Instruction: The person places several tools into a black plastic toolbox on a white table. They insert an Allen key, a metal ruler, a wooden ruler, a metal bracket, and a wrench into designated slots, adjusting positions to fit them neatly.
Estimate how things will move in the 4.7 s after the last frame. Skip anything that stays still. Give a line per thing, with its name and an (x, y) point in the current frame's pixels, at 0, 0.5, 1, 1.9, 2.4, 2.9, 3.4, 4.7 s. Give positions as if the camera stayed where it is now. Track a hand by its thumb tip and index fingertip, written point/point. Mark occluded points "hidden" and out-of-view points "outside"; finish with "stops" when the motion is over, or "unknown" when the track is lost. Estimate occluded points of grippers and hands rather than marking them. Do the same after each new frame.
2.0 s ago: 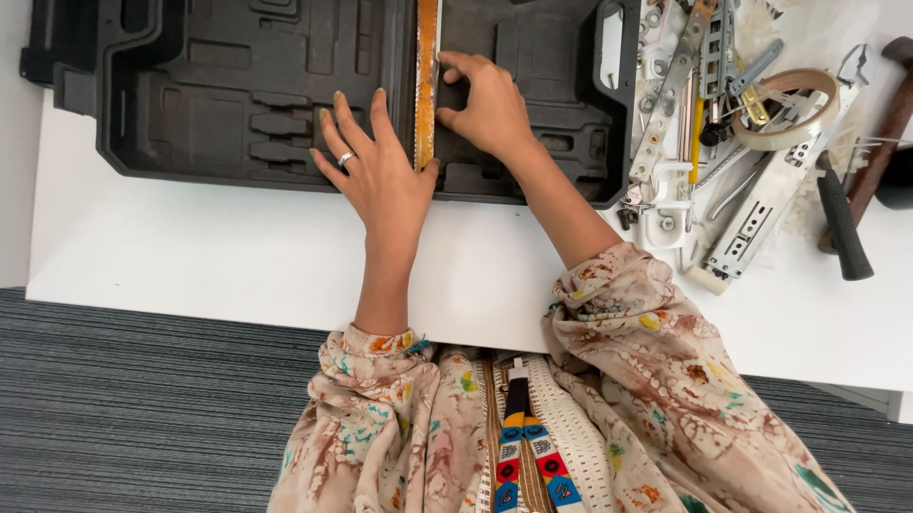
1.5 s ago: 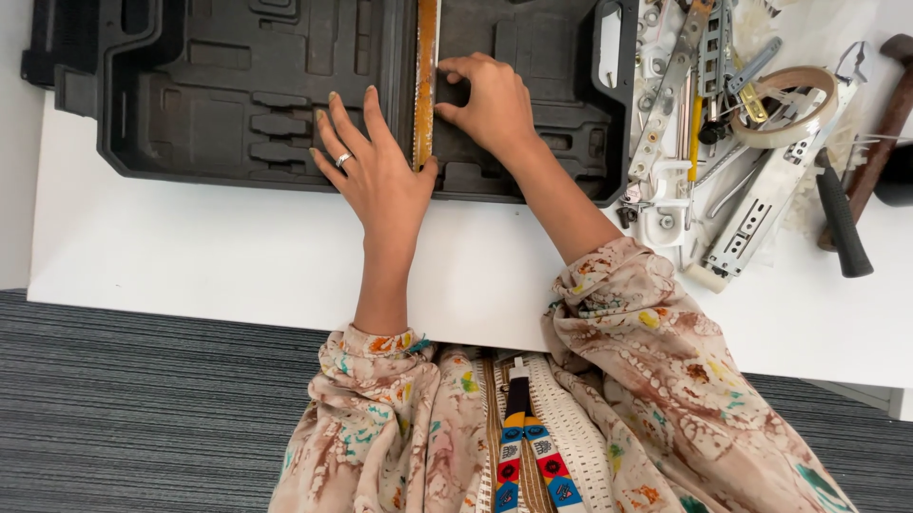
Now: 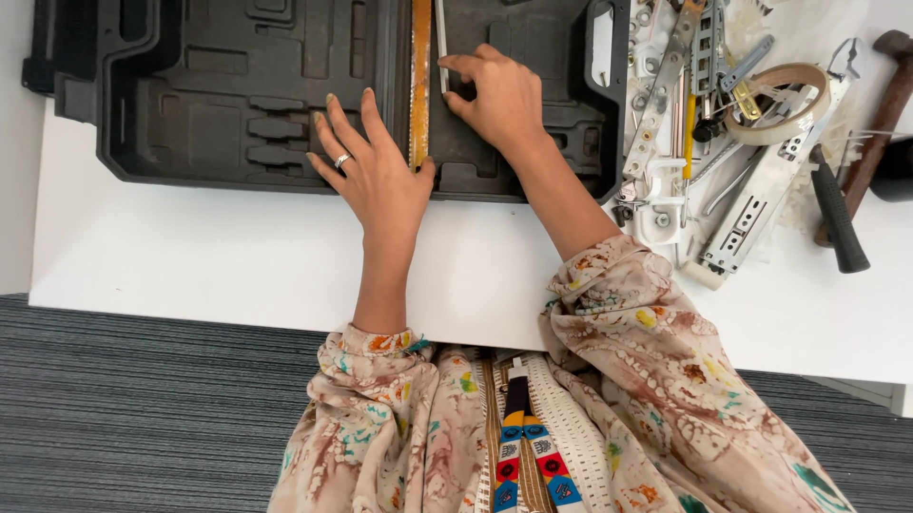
left hand: (429, 164)/(365, 94) (426, 163)/(375, 93) (426, 155)/(416, 123) (424, 161)/(416, 122) (428, 163)/(414, 122) (429, 164)/(413, 120) (431, 165)/(412, 120) (457, 155)/(389, 116)
right hand: (451, 98)/(444, 61) (442, 102)/(438, 82) (444, 94)/(454, 84) (438, 87)/(456, 37) (438, 77)/(449, 23) (435, 64)/(450, 16) (437, 55)/(447, 12) (661, 107)/(680, 105)

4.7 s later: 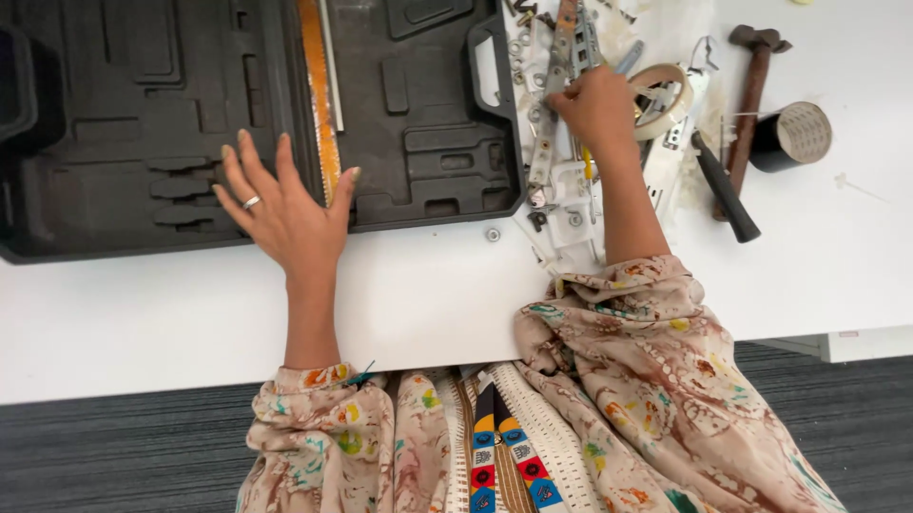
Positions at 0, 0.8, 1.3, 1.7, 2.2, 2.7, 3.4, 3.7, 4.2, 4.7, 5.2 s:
perforated flat metal strip: (553, 97) (555, 77) (602, 62) (414, 94) (363, 89) (356, 93) (355, 91) (354, 91) (351, 90) (347, 75) (359, 85)
left hand: (357, 168)/(282, 139) (342, 209)/(263, 150) (334, 204)/(278, 149) (344, 201)/(323, 151) (332, 185)/(340, 157) (308, 188)/(334, 149) (314, 184)/(336, 151) (320, 180)/(336, 151) (350, 169)/(342, 156) (369, 168)/(338, 158) (367, 170)/(356, 171)
right hand: (549, 99)/(566, 95) (558, 89)/(565, 97) (608, 46)/(606, 48) (424, 95)/(420, 84) (367, 85)/(370, 81) (360, 80)/(361, 69) (358, 81)/(362, 66) (357, 82)/(359, 53) (361, 149)/(353, 95) (356, 143)/(345, 97) (560, 110)/(572, 52)

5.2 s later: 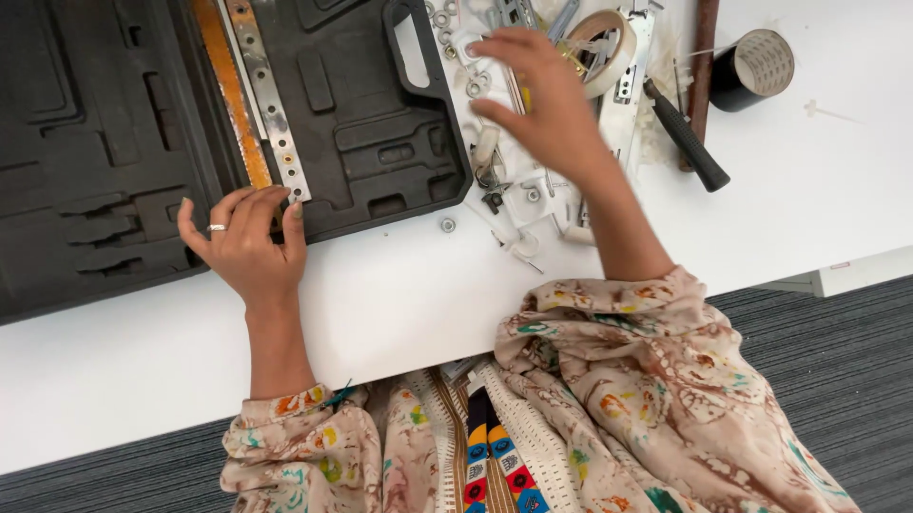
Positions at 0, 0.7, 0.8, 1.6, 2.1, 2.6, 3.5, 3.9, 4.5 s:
metal drawer slide rail: (622, 111) (622, 111) (607, 124) (604, 126) (603, 113) (666, 136) (575, 124) (428, 121) (320, 88)
small white cylinder: (579, 235) (579, 235) (579, 235) (579, 235) (564, 265) hidden hidden hidden hidden
left hand: (291, 198)/(284, 199) (281, 204)/(285, 209) (281, 205)/(284, 211) (286, 205)/(288, 214) (535, 293)/(547, 283) (572, 322)/(565, 263) (574, 355)/(562, 265) (462, 253)/(434, 228) (330, 188)/(287, 162)
right hand: (474, 111)/(474, 51) (578, 155)/(645, 76) (577, 156)/(639, 84) (569, 144)/(630, 94) (573, 121)/(629, 84) (683, 122)/(644, 117) (581, 103)/(541, 103) (383, 120)/(371, 81) (282, 110)/(296, 31)

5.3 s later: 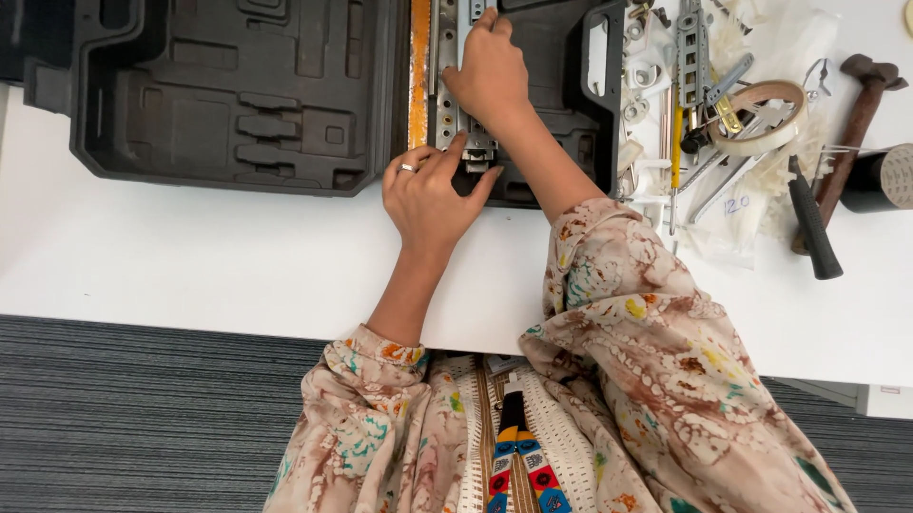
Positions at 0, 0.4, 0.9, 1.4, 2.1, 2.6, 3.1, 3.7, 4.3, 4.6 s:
perforated flat metal strip: (447, 77) (447, 77) (447, 77) (447, 77) (447, 77) (440, 69) (442, 55) (442, 49) (409, 76) (388, 102)
metal drawer slide rail: (478, 78) (471, 81) (465, 81) (462, 76) (464, 74) (544, 87) (529, 86) (522, 84) (469, 74) (467, 79)
left hand: (494, 166)/(462, 137) (487, 159)/(448, 131) (486, 156)/(446, 129) (480, 158)/(443, 132) (474, 151)/(443, 128) (451, 132)/(432, 129) (438, 127)/(431, 128) (428, 116)/(430, 118) (391, 155)/(381, 167) (367, 177)/(363, 187)
right hand: (450, 72)/(498, 5) (449, 66)/(493, 3) (451, 63)/(486, 2) (448, 57)/(480, 0) (447, 41)/(476, 1) (539, 47)/(537, 19) (522, 58)/(519, 32) (513, 58)/(510, 50) (450, 61)/(471, 21) (455, 64)/(469, 27)

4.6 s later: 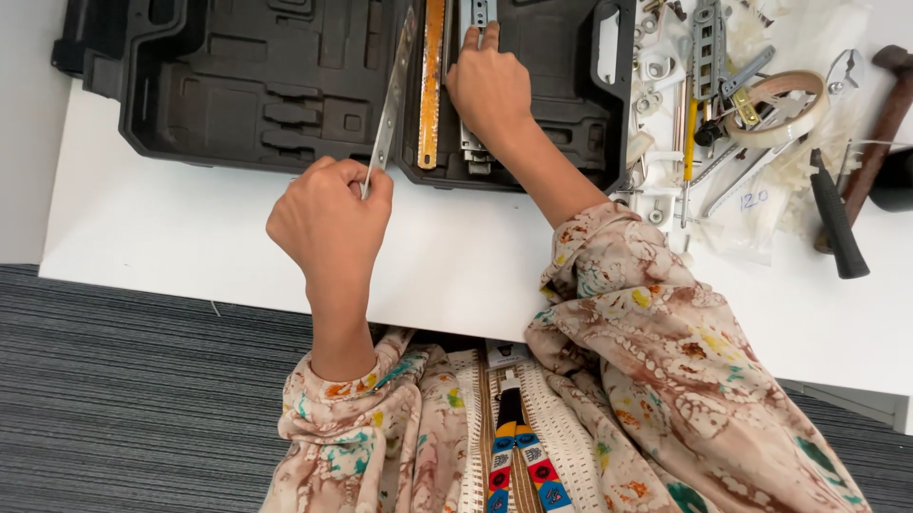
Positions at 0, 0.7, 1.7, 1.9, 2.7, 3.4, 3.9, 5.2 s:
long silver Allen key: (447, 40) (447, 40) (447, 40) (447, 40) (447, 40) (447, 40) (444, 16) (437, 5)
perforated flat metal strip: (389, 103) (385, 101) (385, 107) (383, 107) (539, 92) (496, 58) (494, 60) (505, 28)
metal drawer slide rail: (476, 80) (479, 79) (468, 77) (467, 74) (466, 65) (466, 65) (466, 65) (473, 60)
left hand: (369, 176)/(365, 187) (374, 173)/(369, 181) (378, 174)/(372, 184) (376, 177)/(370, 187) (519, 147)/(506, 158) (429, 77)/(427, 61) (425, 79)/(431, 81) (418, 48)/(408, 57)
right hand: (464, 65)/(478, 28) (466, 52)/(481, 13) (447, 49)/(472, 7) (445, 47)/(471, 10) (525, 67)/(545, 25) (495, 46)/(513, 10) (493, 58)/(505, 27) (442, 126)/(478, 47)

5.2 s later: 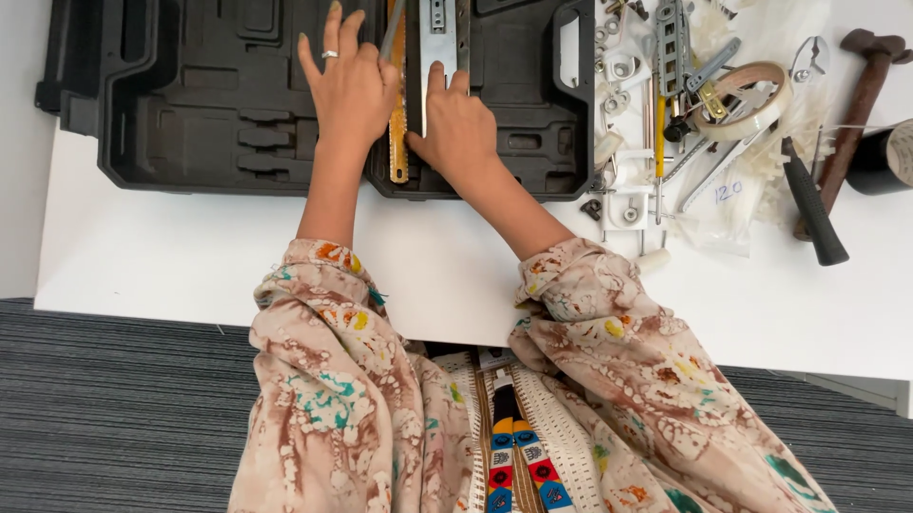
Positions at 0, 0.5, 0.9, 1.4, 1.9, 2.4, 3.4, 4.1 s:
long silver Allen key: (394, 24) (397, 13) (385, 10) (383, 16) (360, 15) (345, 18) (363, 31) (406, 37)
perforated flat metal strip: (464, 50) (464, 50) (464, 50) (464, 50) (464, 50) (464, 50) (464, 50) (429, 73)
metal drawer slide rail: (439, 74) (438, 73) (441, 72) (452, 85) (462, 88) (428, 60) (419, 68) (412, 74)
left hand: (385, 65)/(376, 73) (386, 34)/(393, 67) (371, 32)/(386, 45) (365, 45)/(379, 68) (359, 59)/(379, 67) (355, 98)/(372, 108) (354, 95)/(371, 99) (379, 96)/(387, 89)
right hand: (414, 142)/(443, 62) (420, 123)/(457, 48) (419, 112)/(458, 53) (449, 108)/(460, 63) (462, 121)/(473, 65) (407, 117)/(437, 61) (400, 109)/(404, 58) (452, 99)/(461, 67)

